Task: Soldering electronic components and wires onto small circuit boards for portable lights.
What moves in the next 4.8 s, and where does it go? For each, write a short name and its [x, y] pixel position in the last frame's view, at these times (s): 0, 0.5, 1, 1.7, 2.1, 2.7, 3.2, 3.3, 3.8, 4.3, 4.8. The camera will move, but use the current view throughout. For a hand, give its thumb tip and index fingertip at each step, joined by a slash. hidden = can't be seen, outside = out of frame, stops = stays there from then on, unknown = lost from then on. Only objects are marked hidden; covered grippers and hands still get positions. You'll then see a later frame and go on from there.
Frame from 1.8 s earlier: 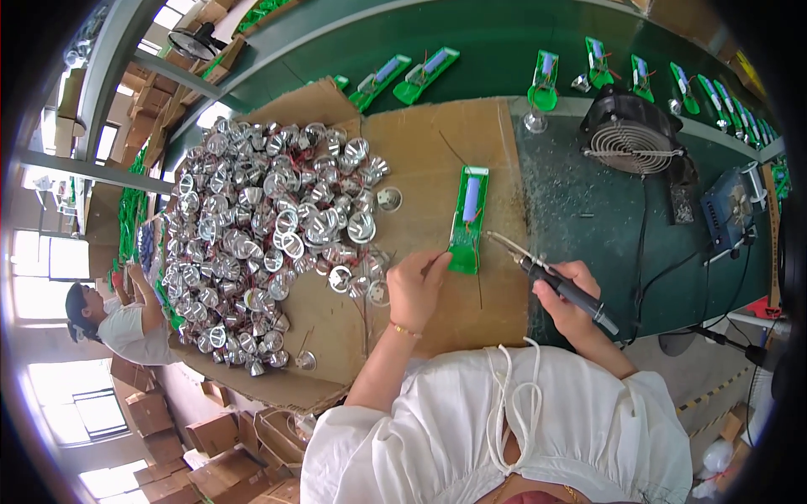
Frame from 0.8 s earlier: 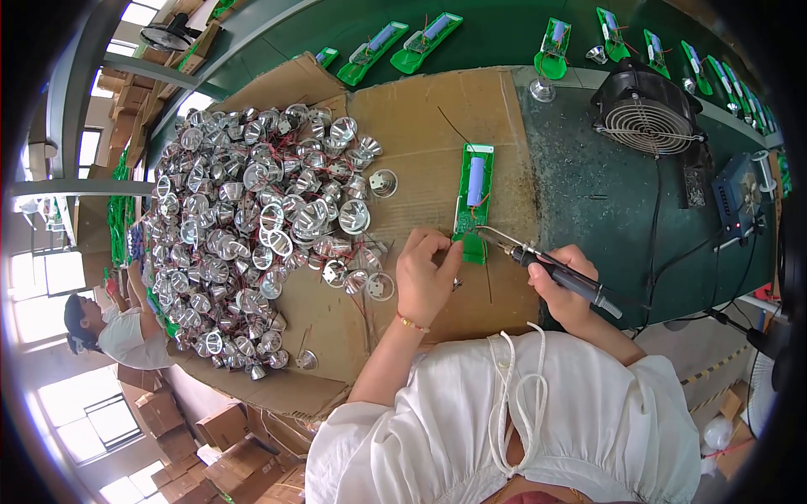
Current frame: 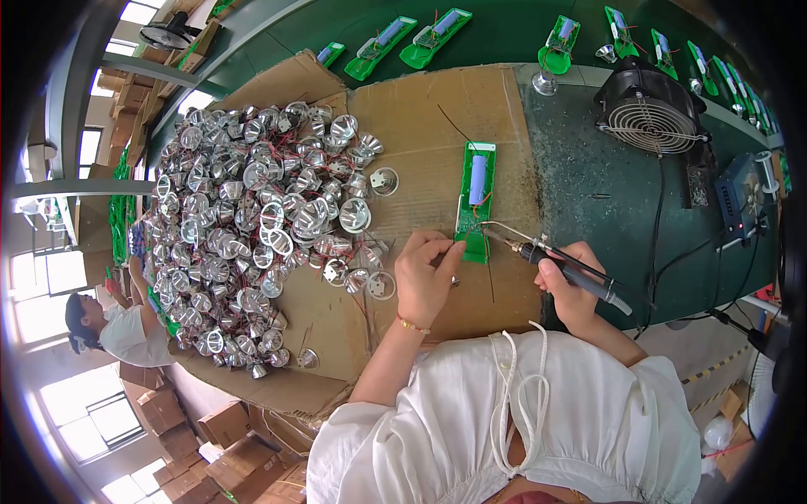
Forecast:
soldering iron: [574, 273] [572, 268] [569, 264] [568, 264] [575, 264] [573, 272] [580, 271] [583, 269] [610, 264] [603, 253] [602, 254]
green light housing with battery: [475, 202] [475, 202] [475, 202] [475, 202] [475, 202] [475, 202] [475, 202] [475, 202] [475, 202] [539, 50] [558, 33]
silver reflector cup with wires: [453, 281] [454, 273] [452, 271] [449, 270] [448, 268] [447, 267] [445, 268] [444, 268] [436, 266] [507, 104] [530, 62]
green light housing with battery: [436, 38] [436, 38] [436, 38] [436, 38] [436, 38] [436, 38] [436, 38] [436, 38] [436, 38] [436, 38] [515, 13]
left hand: [459, 243]/[453, 244] [463, 239]/[452, 242] [467, 244]/[454, 248] [466, 243]/[454, 248] [465, 242]/[456, 248] [465, 242]/[453, 250] [463, 239]/[446, 249] [462, 239]/[446, 249] [446, 241]/[441, 241] [495, 72]/[493, 82] [483, 46]/[463, 27]
right hand: [543, 261]/[553, 258] [540, 255]/[549, 253] [537, 250]/[545, 251] [537, 252]/[544, 251] [545, 250]/[551, 249] [540, 259]/[549, 257] [551, 257]/[559, 254] [556, 255]/[564, 252] [588, 246]/[593, 246] [579, 238]/[586, 239] [577, 236]/[584, 237]

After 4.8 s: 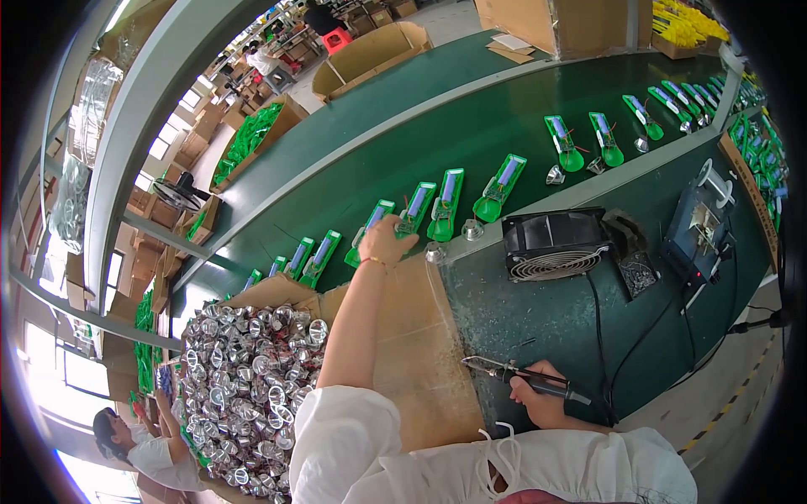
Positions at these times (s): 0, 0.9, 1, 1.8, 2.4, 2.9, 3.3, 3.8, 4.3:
soldering iron: [542, 383] [547, 386] [545, 392] [534, 411] [526, 423] [509, 424] [513, 423] [517, 422] [524, 423]
green light housing with battery: [415, 209] [418, 398] stops
silver reflector cup with wires: hidden hidden hidden hidden [391, 461] hidden hidden hidden [464, 231]
left hand: [413, 229]/[396, 215] [379, 430]/[362, 417] [378, 427]/[363, 416] [401, 427]/[389, 425] [406, 430]/[407, 430] [421, 422]/[418, 425] [423, 421]/[419, 424] [423, 421]/[420, 424] [422, 433]/[412, 422]
right hand: [513, 377]/[522, 375] [516, 379]/[525, 379] [515, 382]/[524, 381] [509, 402]/[517, 398] [495, 423]/[504, 414] [479, 422]/[488, 417] [482, 420]/[493, 414] [486, 420]/[496, 414] [493, 419]/[503, 412]

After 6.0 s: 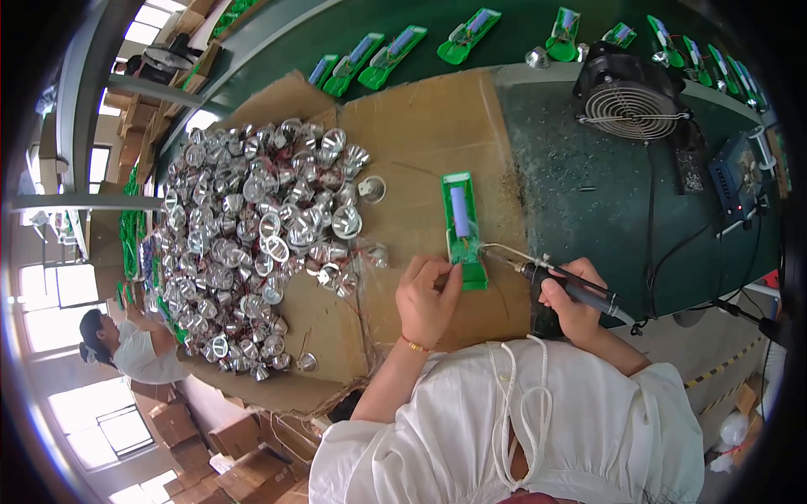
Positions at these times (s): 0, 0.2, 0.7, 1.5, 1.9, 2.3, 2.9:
soldering iron: [579, 291] [603, 279] [628, 267] [626, 256] [634, 260] [633, 251] [638, 235]
silver reflector cup with wires: [537, 58] [537, 58] [496, 79] [506, 50] stops
green light housing with battery: [463, 231] [464, 230] [515, 40] [535, 25] stops
green light housing with battery: [468, 35] [468, 35] [468, 35] [433, 74] [395, 163] [401, 175] [401, 175]
green light housing with battery: [392, 57] [392, 57] [392, 57] [411, 58] [358, 149] [364, 163] [364, 163]
green light housing with battery: [353, 64] [353, 64] [353, 64] [353, 64] [353, 64] [353, 64] [382, 46]
green light housing with battery: [322, 71] [322, 71] [322, 71] [322, 71] [322, 71] [322, 71] [352, 44]
left hand: [454, 265]/[447, 269] [455, 274]/[443, 271] [499, 60]/[494, 61] [429, 82]/[413, 75] [399, 163]/[367, 158] [392, 68]/[362, 57] [384, 75]/[362, 68]
right hand: [546, 280]/[555, 274] [570, 264]/[578, 260] [604, 247]/[613, 248] [607, 243]/[615, 243] [612, 238]/[617, 238] [617, 234]/[622, 237] [621, 219]/[624, 223]

